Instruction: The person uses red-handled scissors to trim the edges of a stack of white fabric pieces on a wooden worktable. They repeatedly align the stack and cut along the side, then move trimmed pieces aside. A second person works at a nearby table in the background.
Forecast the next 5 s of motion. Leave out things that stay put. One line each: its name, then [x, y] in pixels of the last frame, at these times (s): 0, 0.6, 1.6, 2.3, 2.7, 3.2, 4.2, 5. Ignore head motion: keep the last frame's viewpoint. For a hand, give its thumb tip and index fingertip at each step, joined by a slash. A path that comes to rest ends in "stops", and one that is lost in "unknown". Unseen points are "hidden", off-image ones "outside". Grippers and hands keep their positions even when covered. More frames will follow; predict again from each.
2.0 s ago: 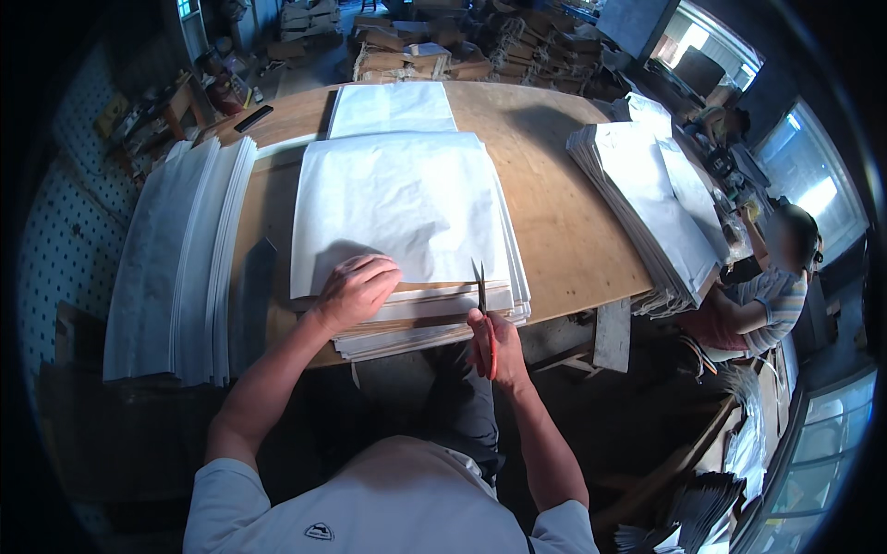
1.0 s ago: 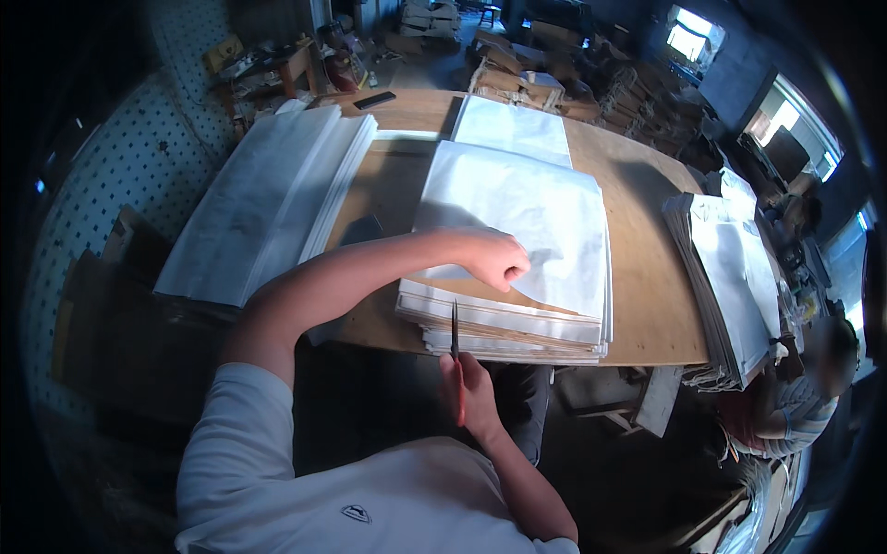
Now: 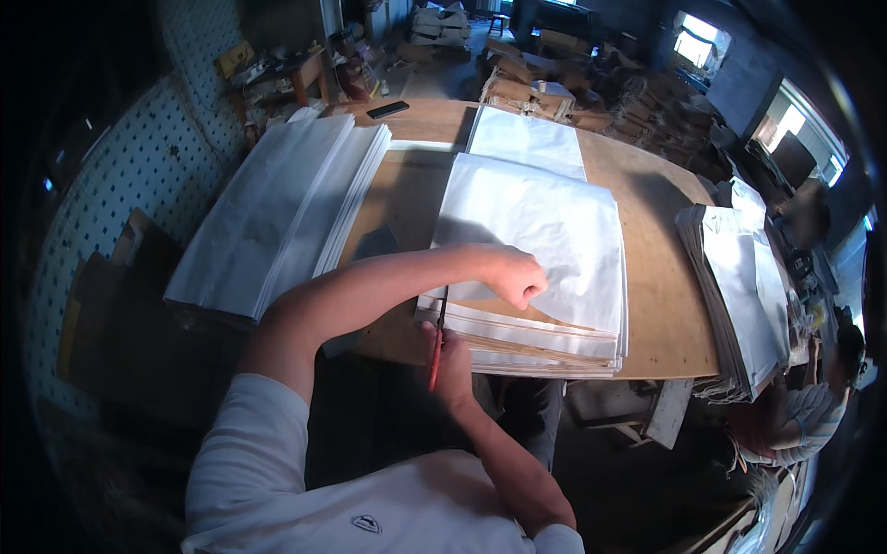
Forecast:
red-handled scissors: [439, 330] [504, 421] [564, 381] [571, 365] [589, 370] [586, 367] [444, 349] [436, 353]
white fabric piece: [532, 241] [561, 132] [533, 145] stops
left hand: [519, 301]/[517, 292] [557, 89]/[554, 92] [513, 322]/[539, 289] [526, 318]/[540, 296] [519, 316]/[514, 315] [517, 317]/[512, 316] [524, 307]/[519, 300] [527, 303]/[521, 298]
right hand: [425, 320]/[430, 339] [486, 423]/[483, 421] [574, 377]/[540, 384] [585, 364]/[545, 364] [583, 362]/[570, 388] [579, 358]/[568, 383] [431, 341]/[436, 368] [421, 353]/[426, 371]

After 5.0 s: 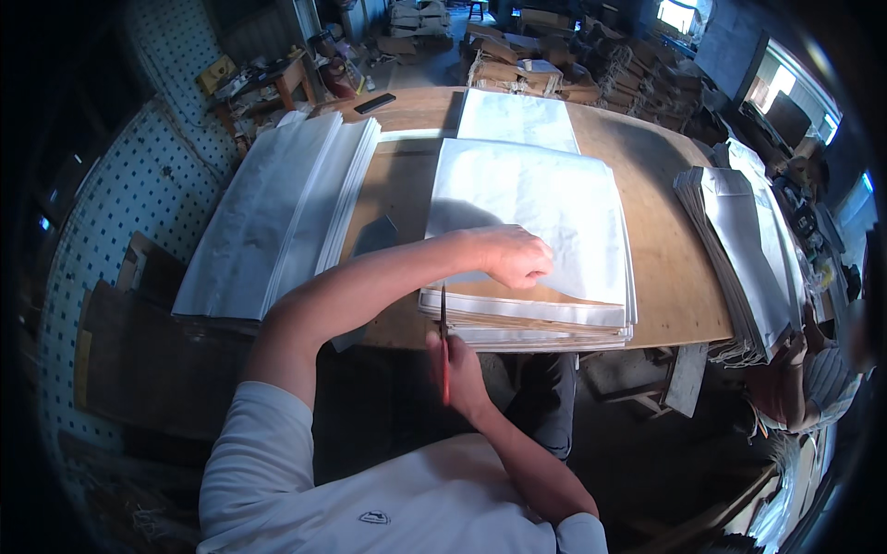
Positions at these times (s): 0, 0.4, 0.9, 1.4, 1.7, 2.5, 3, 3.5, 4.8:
red-handled scissors: [443, 337] [475, 383] [530, 370] [562, 355] [593, 341] [594, 335] [527, 381] [452, 331] [508, 382]
white fabric piece: [528, 222] [551, 98] [519, 122] [519, 122] [519, 122] [519, 122] [519, 122] [519, 122] hidden
white fabric piece: hidden [524, 232] [532, 231] [538, 222] [542, 220] [535, 223] [534, 224] [526, 223] [543, 95]
left hand: [530, 277]/[523, 272] [550, 25]/[541, 28] [502, 300]/[517, 268] [502, 277]/[497, 276] [502, 284]/[495, 285] [495, 293]/[490, 292] [507, 287]/[501, 282] [509, 289]/[503, 282] [568, 10]/[563, 13]
right hand: [428, 338]/[436, 356] [463, 389]/[460, 394] [532, 366]/[505, 375] [558, 352]/[540, 364] [589, 335]/[578, 360] [587, 325]/[576, 346] [515, 375]/[512, 392] [440, 323]/[446, 352] [500, 380]/[488, 387]

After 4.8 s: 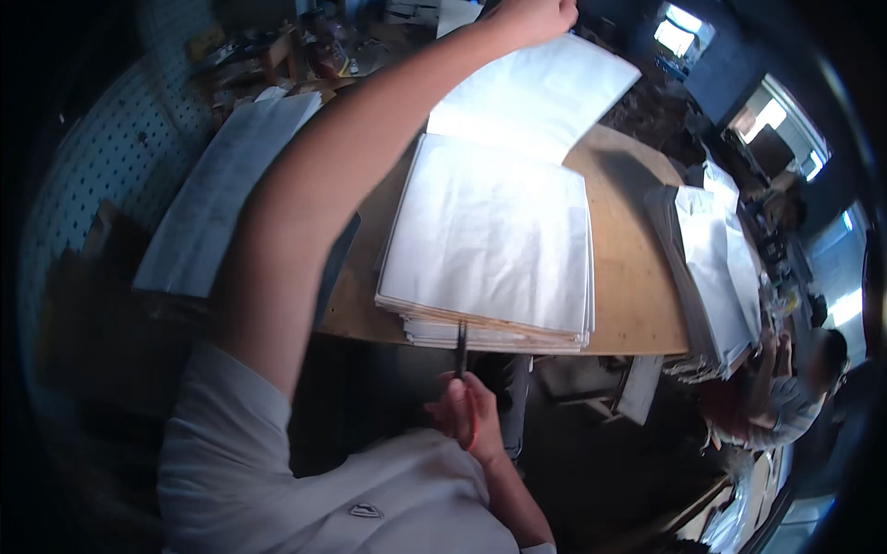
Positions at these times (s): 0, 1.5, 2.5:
red-handled scissors: [462, 379] [506, 363] [551, 356]
white fabric piece: [529, 100] [512, 127] [512, 127]
white fabric piece: [489, 233] [505, 235] [513, 235]
left hand: [572, 21]/[567, 23] [457, 313]/[489, 274] [466, 308]/[458, 307]
right hand: [454, 377]/[441, 383] [510, 360]/[483, 370] [546, 350]/[531, 368]

